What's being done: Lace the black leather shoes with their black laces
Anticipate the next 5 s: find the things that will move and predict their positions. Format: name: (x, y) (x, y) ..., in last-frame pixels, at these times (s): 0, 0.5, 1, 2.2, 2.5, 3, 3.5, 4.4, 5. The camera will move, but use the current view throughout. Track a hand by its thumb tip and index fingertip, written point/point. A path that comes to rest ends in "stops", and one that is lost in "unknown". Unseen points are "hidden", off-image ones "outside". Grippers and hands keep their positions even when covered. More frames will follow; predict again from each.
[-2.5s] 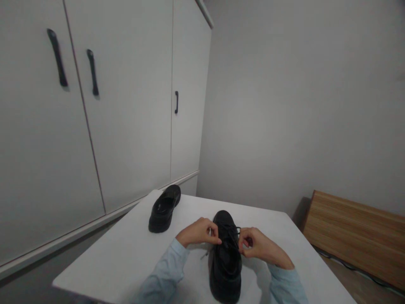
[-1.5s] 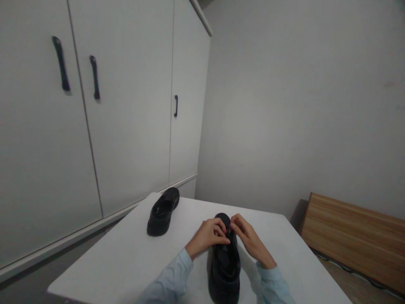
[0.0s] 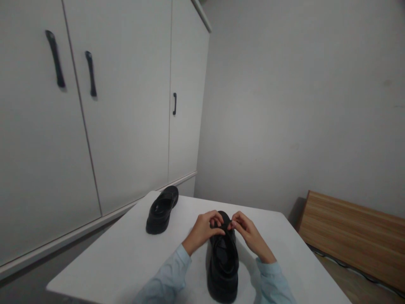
left hand: (226, 233)/(223, 224) (223, 222)/(221, 220) (218, 216)/(220, 224) (208, 205)/(207, 216) (215, 207)/(215, 215) (210, 204)/(209, 213) (212, 208)/(209, 216) (212, 213)/(211, 212) (218, 233)/(218, 233)
right hand: (233, 221)/(232, 224) (234, 222)/(234, 226) (238, 222)/(239, 226) (249, 223)/(249, 225) (244, 217)/(243, 219) (246, 219)/(246, 221) (245, 221)/(246, 224) (230, 241)/(233, 237) (232, 238)/(235, 247)

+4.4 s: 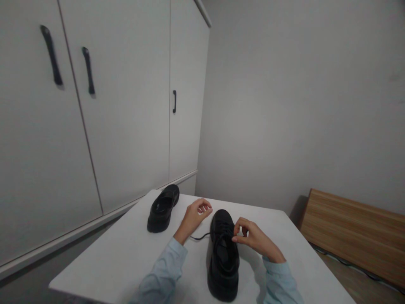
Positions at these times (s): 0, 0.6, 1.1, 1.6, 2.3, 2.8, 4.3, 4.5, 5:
left hand: (214, 211)/(212, 210) (220, 232)/(219, 231) (214, 236)/(218, 232) (215, 234)/(220, 231) (216, 227)/(218, 227) (225, 224)/(225, 225) (224, 229)/(226, 229) (223, 229)/(225, 229) (217, 230)/(220, 230)
right hand: (232, 240)/(235, 236) (234, 237)/(237, 246) (232, 232)/(224, 230) (231, 231)/(225, 225) (230, 232)/(226, 224) (231, 232)/(227, 224) (228, 230)/(230, 234) (230, 229)/(231, 234) (234, 231)/(236, 235)

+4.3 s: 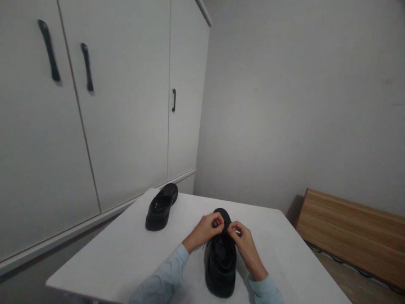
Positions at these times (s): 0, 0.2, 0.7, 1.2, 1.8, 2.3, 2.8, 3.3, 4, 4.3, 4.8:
black leather shoe: (220, 253) (220, 253) (220, 253) (220, 253) (220, 253) (220, 253) (220, 253) (220, 253) (221, 249) (220, 244) (249, 224)
black shoelace: (225, 228) (226, 227) (225, 228) (226, 228) (225, 227) (223, 229) (223, 229) (222, 228) (222, 229) (223, 226) (252, 211)
left hand: (222, 227)/(224, 227) (221, 227)/(223, 227) (215, 228)/(218, 228) (222, 227)/(218, 229) (219, 227)/(215, 229) (216, 230)/(213, 231) (218, 230)/(213, 232) (214, 217)/(211, 224) (208, 224)/(208, 226) stops
right hand: (227, 228)/(228, 231) (228, 227)/(230, 232) (232, 229)/(234, 233) (231, 226)/(232, 234) (232, 227)/(236, 235) (232, 229)/(237, 239) (231, 229)/(236, 240) (234, 240)/(233, 239) (214, 266)/(215, 262) (218, 257)/(216, 250) (249, 231)/(249, 226)

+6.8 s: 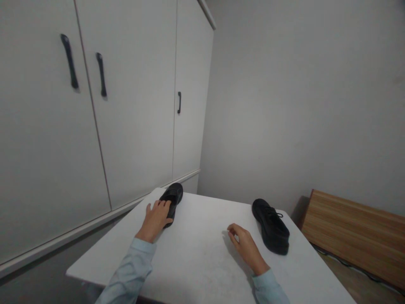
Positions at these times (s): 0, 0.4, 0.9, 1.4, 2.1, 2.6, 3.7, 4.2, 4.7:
black leather shoe: (170, 203) (170, 205) (193, 211) (228, 241) (225, 241) (224, 244) (225, 243) (228, 245) (229, 245)
gray insole: hidden hidden (169, 210) (169, 210) (169, 210) (170, 205) (200, 213) (204, 233) (204, 234)
left hand: (167, 217)/(171, 204) (167, 214)/(173, 206) (195, 225)/(200, 218) (233, 266)/(240, 262) (233, 269)/(236, 251) (179, 225)/(179, 214) (194, 234)/(205, 222) (206, 261)/(212, 254) (209, 261)/(213, 254)
right hand: (230, 233)/(227, 234) (231, 235)/(227, 236) (235, 231)/(230, 230) (242, 223)/(238, 220) (236, 229)/(235, 216) (234, 230)/(234, 216) (237, 232)/(236, 218) (242, 231)/(241, 219) (243, 231)/(241, 219)

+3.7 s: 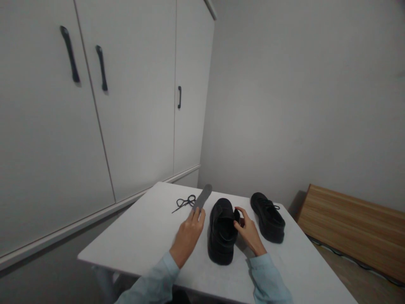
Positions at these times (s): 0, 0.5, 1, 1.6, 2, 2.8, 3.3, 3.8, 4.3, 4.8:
black leather shoe: (223, 231) (226, 233) (227, 233) (226, 234) (226, 233) (226, 234) (225, 233) (225, 233) (222, 234) (229, 256)
gray insole: (200, 203) (204, 222) (204, 223) (204, 228) (204, 228) (204, 228) (204, 228) (203, 227) (201, 219) (216, 251)
left hand: (194, 222)/(204, 212) (204, 247)/(211, 241) (207, 246)/(211, 241) (188, 207)/(190, 199) (192, 210)/(193, 204) (193, 197)/(197, 196) (206, 203)/(210, 199) (207, 198)/(212, 198) (210, 183)/(215, 186) (229, 210)/(235, 214)

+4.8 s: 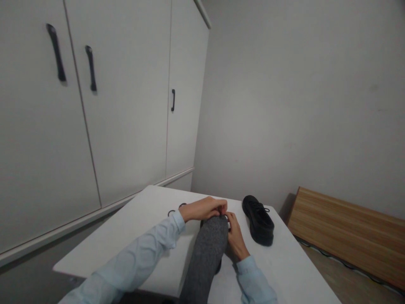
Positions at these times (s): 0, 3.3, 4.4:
black leather shoe: (219, 262) (210, 244) (209, 244)
left hand: (220, 214)/(225, 218) (225, 240)/(222, 239) (218, 243)/(217, 241)

